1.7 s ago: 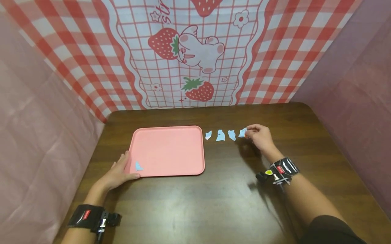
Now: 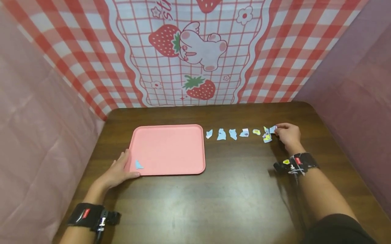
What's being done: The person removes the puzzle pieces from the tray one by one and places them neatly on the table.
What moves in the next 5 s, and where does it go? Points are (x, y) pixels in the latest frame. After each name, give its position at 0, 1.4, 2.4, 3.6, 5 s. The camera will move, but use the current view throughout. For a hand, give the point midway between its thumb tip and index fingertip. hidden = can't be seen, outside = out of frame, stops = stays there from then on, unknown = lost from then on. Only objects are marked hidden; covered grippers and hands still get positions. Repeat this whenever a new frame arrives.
right hand: (279, 128) (283, 128) (286, 128) (273, 127) (225, 137)

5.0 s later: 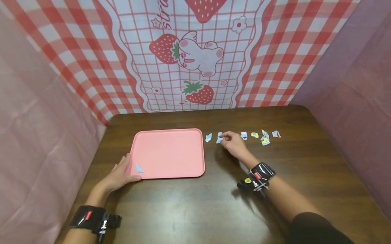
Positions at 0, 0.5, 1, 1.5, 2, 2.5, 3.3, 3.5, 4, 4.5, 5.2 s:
light blue triangular puzzle piece: (139, 169) (139, 169) (139, 169) (139, 169) (139, 169) (139, 169) (139, 167) (138, 167) (138, 167) (139, 166) (153, 156)
right hand: (224, 139) (204, 144) (184, 153) (174, 157) (164, 163) (155, 163) (146, 169) (145, 169) (141, 169) (143, 165) (155, 155)

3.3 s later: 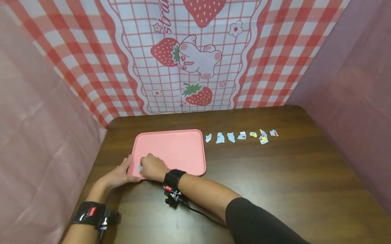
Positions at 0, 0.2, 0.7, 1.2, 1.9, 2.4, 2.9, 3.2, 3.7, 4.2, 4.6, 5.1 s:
light blue triangular puzzle piece: (141, 168) (140, 168) (139, 168) (141, 167) (155, 156) (185, 140) (206, 135) (224, 131) (254, 127) (277, 128) (282, 132) (282, 132)
right hand: (147, 170) (147, 169) (142, 169) (144, 166) (157, 155) (187, 139) (209, 133) (227, 130) (257, 126) (280, 126) (284, 129) (286, 130)

